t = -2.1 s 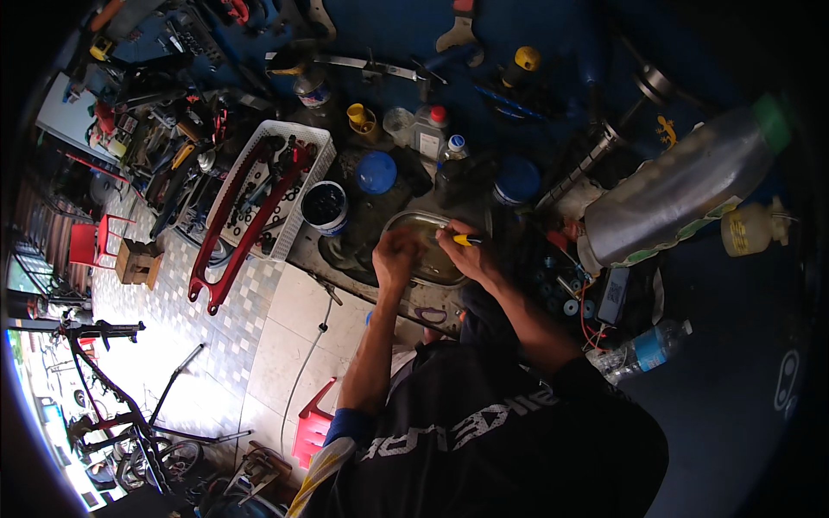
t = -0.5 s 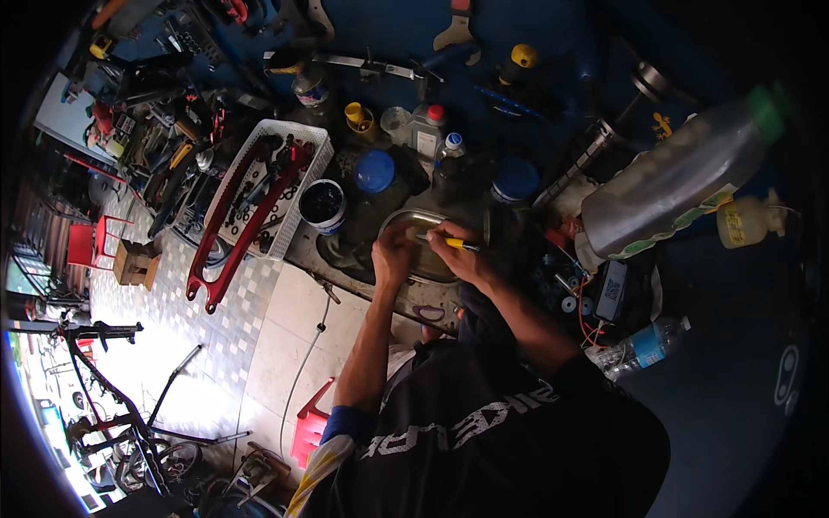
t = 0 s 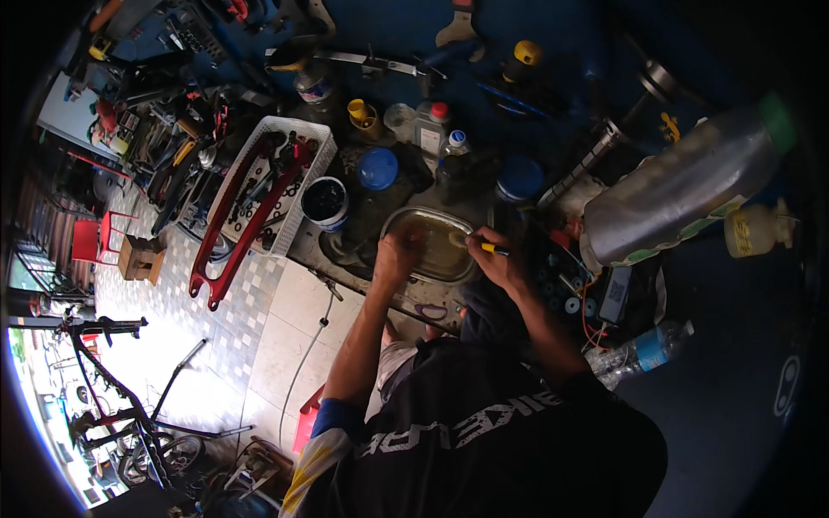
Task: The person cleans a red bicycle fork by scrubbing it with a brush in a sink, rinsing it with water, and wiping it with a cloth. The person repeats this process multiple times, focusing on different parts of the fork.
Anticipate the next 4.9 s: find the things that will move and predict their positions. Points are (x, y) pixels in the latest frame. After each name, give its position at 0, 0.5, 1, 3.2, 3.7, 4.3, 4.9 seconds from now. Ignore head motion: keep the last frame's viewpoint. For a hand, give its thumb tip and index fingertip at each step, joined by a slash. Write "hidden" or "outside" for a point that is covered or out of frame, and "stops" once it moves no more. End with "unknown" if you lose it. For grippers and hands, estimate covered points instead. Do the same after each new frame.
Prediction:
yellow-handled paintbrush: (482, 245) (476, 241) (469, 241) (466, 238) (457, 233) (450, 240) (470, 234)
left hand: (420, 241)/(421, 231) (387, 233)/(387, 227) (404, 227)/(406, 218) (408, 241)/(412, 233) (413, 235)/(410, 217) (409, 235)/(410, 232) (416, 239)/(417, 223)
right hand: (469, 241)/(474, 242) (466, 239)/(471, 238) (459, 241)/(463, 235) (451, 237)/(459, 237) (439, 227)/(442, 231) (437, 240)/(440, 234) (452, 234)/(453, 232)

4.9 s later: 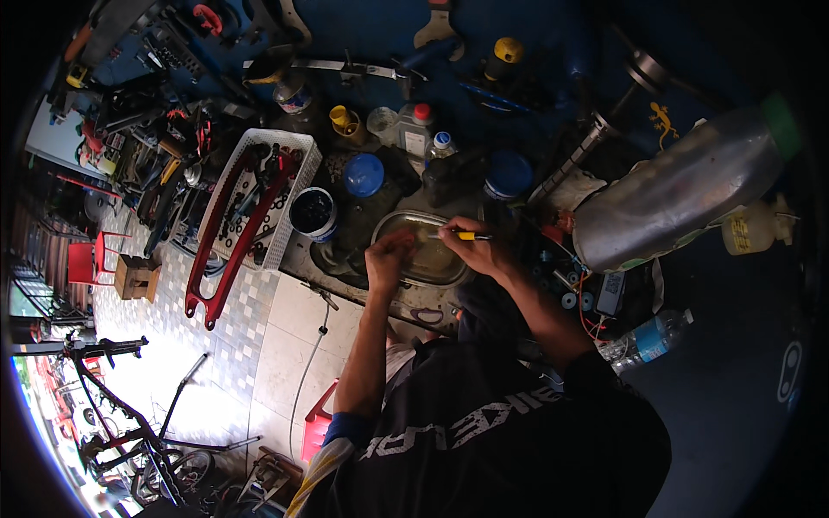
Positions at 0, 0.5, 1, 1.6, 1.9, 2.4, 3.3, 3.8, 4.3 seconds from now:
yellow-handled paintbrush: (460, 236) (450, 237) (477, 240) (460, 249) (447, 235) (445, 242) (457, 246) (443, 244) (462, 245)
left hand: (406, 244)/(405, 228) (399, 244)/(397, 227) (392, 244)/(390, 240) (398, 242)/(398, 232) (402, 242)/(400, 225) (398, 236)/(396, 226) (400, 248)/(403, 235) (402, 248)/(389, 222) (400, 242)/(402, 236)
right hand: (441, 238)/(442, 235) (435, 234)/(440, 235) (463, 239)/(467, 237) (450, 252)/(455, 245) (428, 236)/(431, 239) (431, 237)/(433, 235) (446, 247)/(450, 241) (425, 243)/(429, 242) (448, 244)/(448, 241)

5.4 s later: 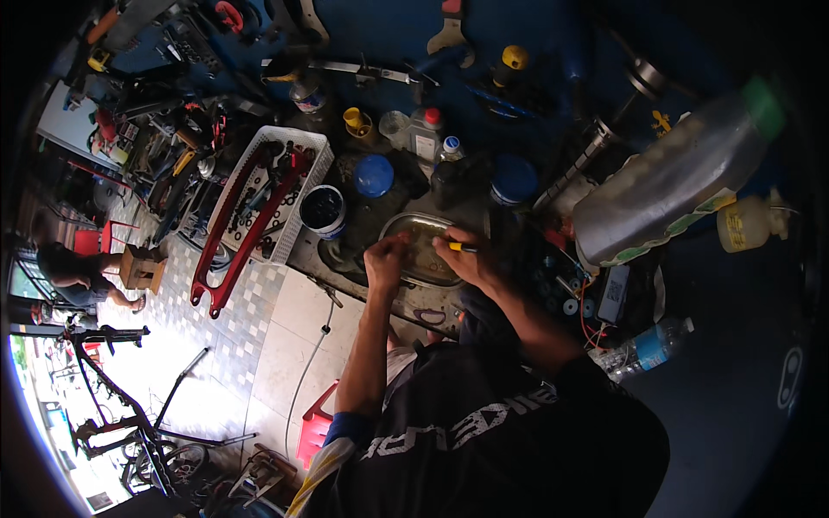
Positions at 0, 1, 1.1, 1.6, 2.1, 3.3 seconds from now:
yellow-handled paintbrush: (452, 245) (471, 233) (472, 233) (461, 228) (461, 236) (478, 221)
air blow gun with hose: (330, 294) (330, 294) (330, 294) (330, 294) (330, 294) (348, 265)
left hand: (404, 240)/(408, 239) (405, 250)/(401, 254) (402, 255)/(397, 260) (387, 247)/(384, 245) (397, 252)/(398, 247) (267, 350)/(271, 346)
right hand: (434, 240)/(443, 244) (468, 230)/(470, 225) (474, 227)/(477, 223) (472, 227)/(473, 223) (478, 245)/(482, 234) (337, 282)/(348, 276)

